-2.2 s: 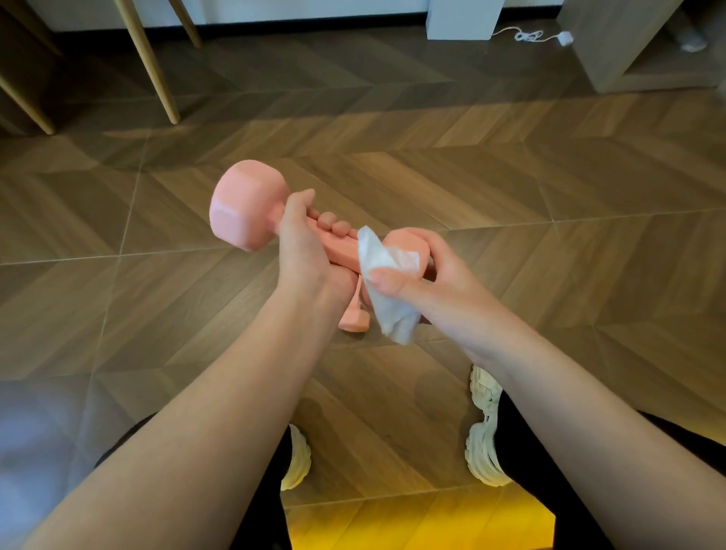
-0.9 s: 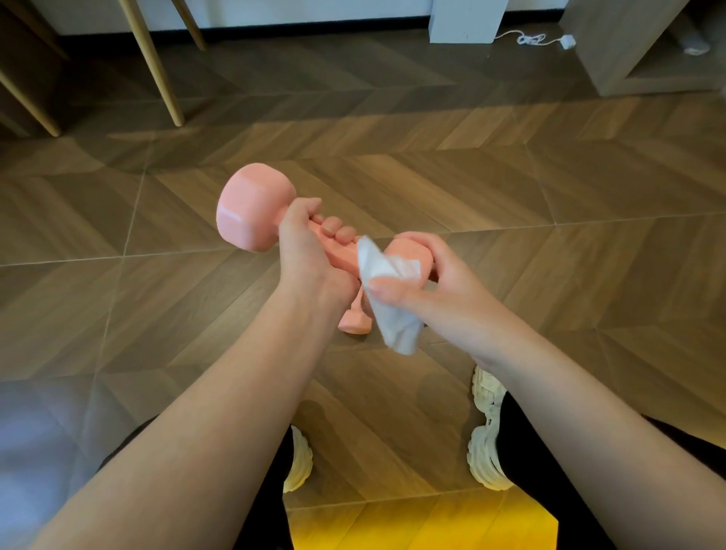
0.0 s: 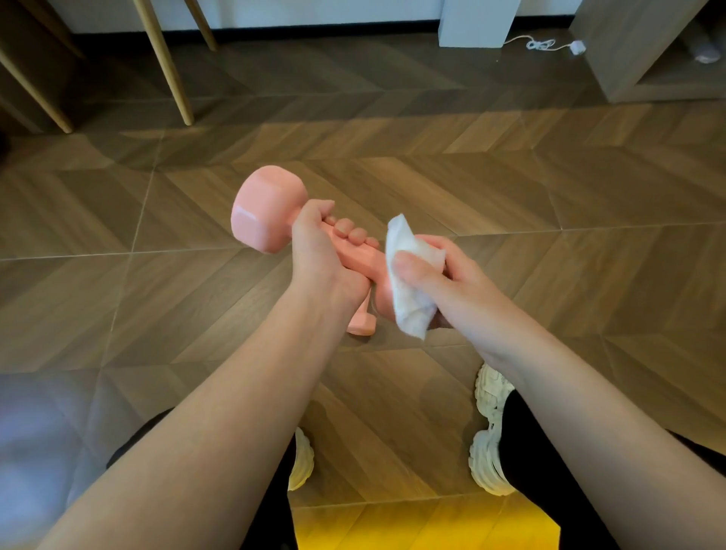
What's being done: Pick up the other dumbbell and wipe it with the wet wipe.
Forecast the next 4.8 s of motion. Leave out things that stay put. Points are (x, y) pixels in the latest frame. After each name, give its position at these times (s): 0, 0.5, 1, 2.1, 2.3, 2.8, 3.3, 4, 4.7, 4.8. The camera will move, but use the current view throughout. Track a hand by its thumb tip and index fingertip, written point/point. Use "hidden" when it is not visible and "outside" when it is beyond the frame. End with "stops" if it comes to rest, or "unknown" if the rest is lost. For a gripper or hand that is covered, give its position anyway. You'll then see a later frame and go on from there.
white wet wipe: (411, 276) (414, 272) (404, 285) (395, 293) (419, 283) (412, 292) (398, 296) (401, 281) (406, 296) (402, 281)
right hand: (397, 259)/(398, 242) (397, 251)/(390, 246) (382, 277)/(391, 245) (377, 275)/(396, 235) (402, 268)/(396, 232) (390, 277)/(393, 234) (379, 281)/(389, 235) (380, 265)/(392, 222) (382, 286)/(387, 235) (390, 266)/(391, 239)

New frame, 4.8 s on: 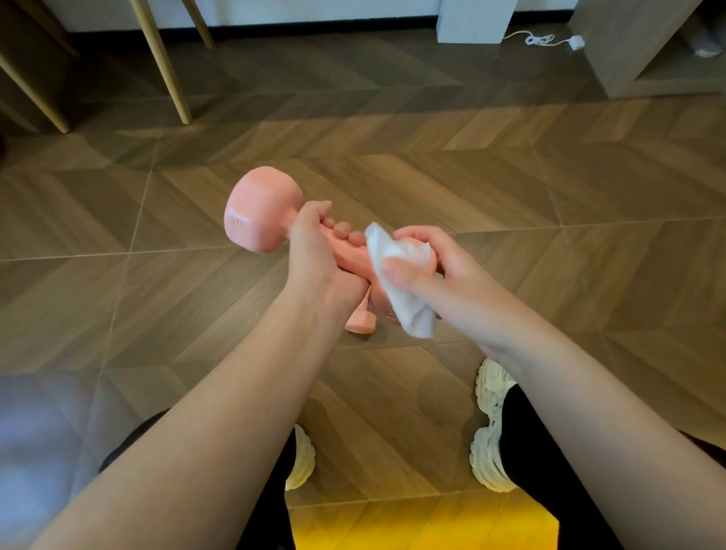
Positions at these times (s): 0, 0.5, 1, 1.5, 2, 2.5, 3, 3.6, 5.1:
pink dumbbell: (334, 247) (333, 243) (330, 234) (344, 238) (364, 244) (366, 258) (378, 248) (370, 245) (381, 232)
white wet wipe: (402, 279) (416, 274) (427, 273) (419, 292) (415, 302) (426, 314) (407, 290) (418, 276) (410, 282)
left hand: (338, 205)/(329, 227) (339, 201)/(327, 224) (336, 186)/(326, 212) (363, 191)/(348, 219) (402, 209)/(380, 236) (398, 210)/(380, 240) (413, 209)/(392, 235) (407, 200)/(390, 230) (374, 143)/(404, 209)
right hand: (389, 264)/(390, 236) (398, 261)/(388, 233) (408, 263)/(380, 254) (392, 276)/(375, 282) (393, 281)/(389, 289) (399, 301)/(379, 304) (393, 268)/(385, 289) (397, 284)/(375, 291) (401, 287)/(379, 290)

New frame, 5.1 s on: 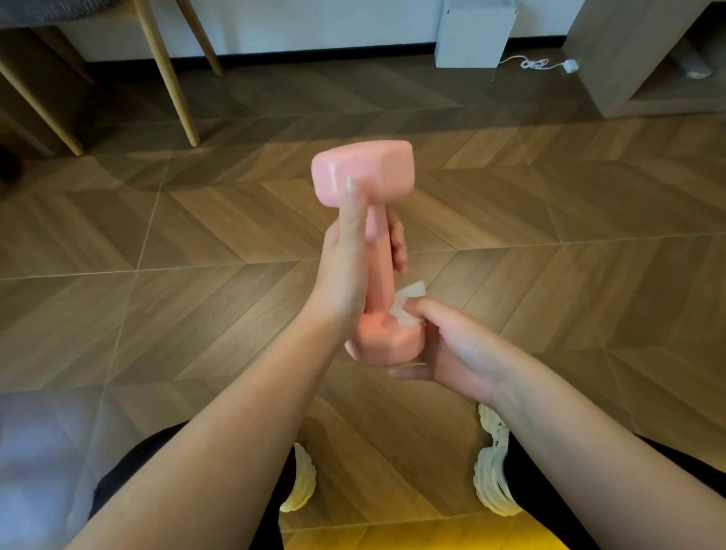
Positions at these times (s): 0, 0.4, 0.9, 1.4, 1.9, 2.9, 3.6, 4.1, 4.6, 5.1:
pink dumbbell: (377, 254) (367, 254) (376, 258) (377, 268) (388, 263) (388, 257) (377, 261) (386, 270) (378, 257) (382, 264)
white wet wipe: (406, 302) (399, 298) (410, 304) (413, 306) (421, 299) (424, 292) (419, 294) (422, 293) stops
left hand: (366, 175)/(397, 233) (347, 170)/(388, 227) (354, 169)/(398, 235) (332, 178)/(405, 247) (375, 182)/(407, 244) (340, 162)/(417, 237) (317, 164)/(402, 230) (332, 164)/(422, 237) (351, 161)/(395, 239) (324, 162)/(404, 236)

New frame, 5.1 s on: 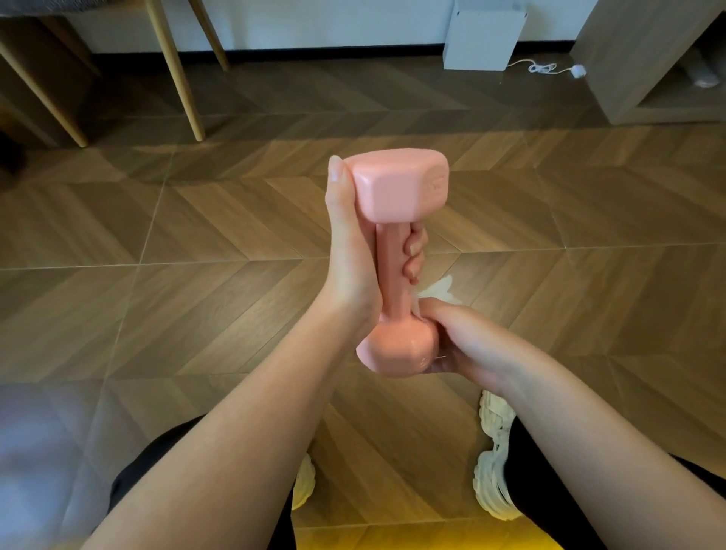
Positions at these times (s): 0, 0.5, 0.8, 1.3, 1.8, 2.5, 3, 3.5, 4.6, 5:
pink dumbbell: (395, 265) (398, 254) (388, 246) (389, 247) (400, 251) (414, 274) (378, 262) (403, 275) (412, 294) (406, 294)
white wet wipe: (436, 293) (445, 289) (436, 287) (438, 282) (453, 286) (455, 280) (421, 309) (406, 311) (386, 326) (389, 334)
left hand: (343, 161)/(419, 239) (338, 154)/(429, 227) (351, 154)/(411, 220) (330, 154)/(413, 221) (363, 162)/(427, 224) (379, 169)/(440, 245) (337, 156)/(403, 224) (388, 168)/(427, 240) (426, 263)/(429, 258) (424, 252)/(426, 257)
right hand: (404, 303)/(391, 314) (411, 297)/(391, 303) (406, 292)/(399, 295) (406, 291)/(396, 294) (422, 294)/(408, 290) (428, 289)/(432, 284) (440, 307)/(396, 300) (380, 315)/(394, 313) (384, 340)/(383, 331) (389, 343)/(385, 335)

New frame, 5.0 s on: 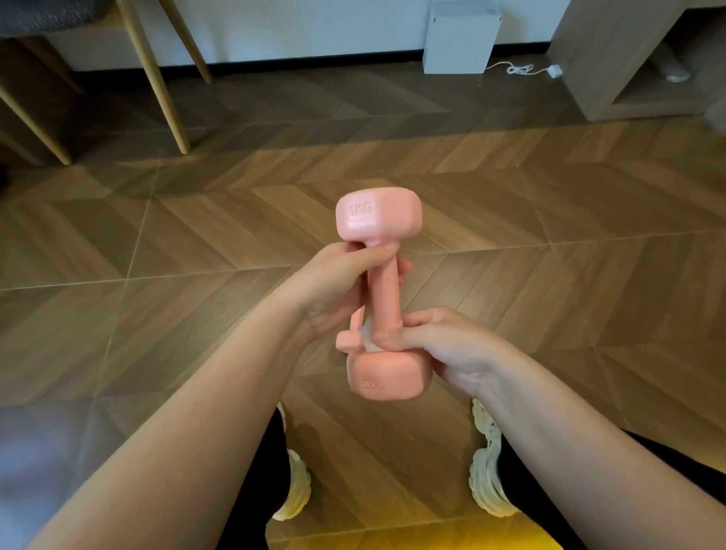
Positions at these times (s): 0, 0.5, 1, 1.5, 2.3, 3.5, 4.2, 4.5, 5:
pink dumbbell: (385, 295) (390, 295) (474, 220) (469, 242) (452, 220) (477, 239) (478, 230) (487, 224) (480, 227)
white wet wipe: (370, 336) (361, 331) (425, 238) (493, 220) (480, 208) (508, 215) (494, 215) (456, 233) (440, 235)
left hand: (400, 253)/(402, 257) (405, 251)/(392, 265) (405, 248)/(423, 261) (427, 281)/(398, 250) (410, 265)/(380, 240) (417, 233)/(425, 254) (453, 279)/(412, 214) (455, 270)/(415, 204) (442, 266)/(408, 219)
right hand: (370, 345)/(365, 336) (366, 342)/(359, 336) (431, 245)/(413, 238) (506, 202)/(488, 204) (492, 205)/(470, 190) (519, 204)/(499, 197) (499, 208)/(462, 208) (470, 223)/(444, 221) (449, 231)/(426, 224)

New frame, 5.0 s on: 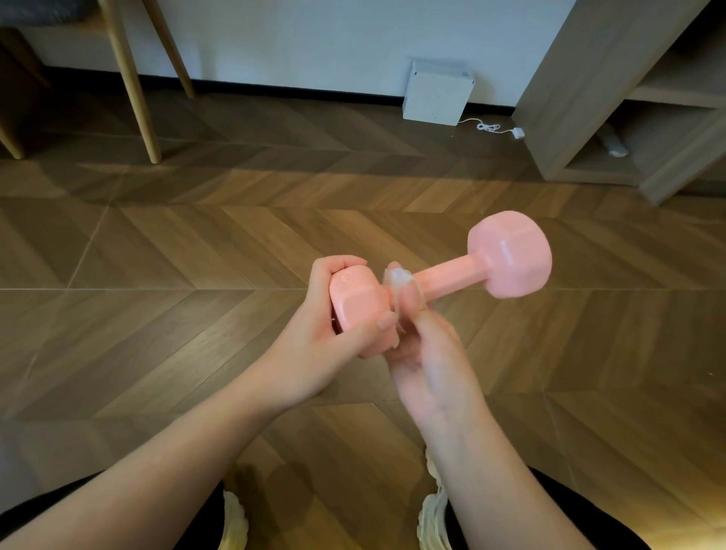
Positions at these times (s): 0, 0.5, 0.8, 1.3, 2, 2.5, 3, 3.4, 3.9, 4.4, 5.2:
pink dumbbell: (437, 281) (439, 274) (437, 275) (442, 271) (431, 278) (435, 278) (437, 271) (446, 270) (446, 270) (437, 279) (426, 277)
white wet wipe: (399, 284) (430, 265) (389, 292) (473, 249) (462, 254) (402, 281) (388, 284) (396, 284) (429, 262) (472, 260) (446, 263)
left hand: (397, 317)/(369, 266) (373, 287)/(375, 291) (354, 270)/(399, 305) (384, 307)/(373, 277) (363, 279)/(381, 312) (355, 273)/(394, 322) (352, 266)/(394, 310) (358, 274)/(399, 309) (391, 339)/(363, 269) (382, 341)/(352, 261) (386, 337)/(350, 256)
right hand: (407, 282)/(387, 270) (444, 265)/(418, 253) (371, 298)/(359, 285) (482, 243)/(464, 230) (469, 255)/(446, 241) (409, 273)/(379, 273) (378, 287)/(357, 277) (390, 286)/(363, 278) (430, 267)/(396, 258) (475, 254)/(453, 242) (448, 259)/(416, 252)

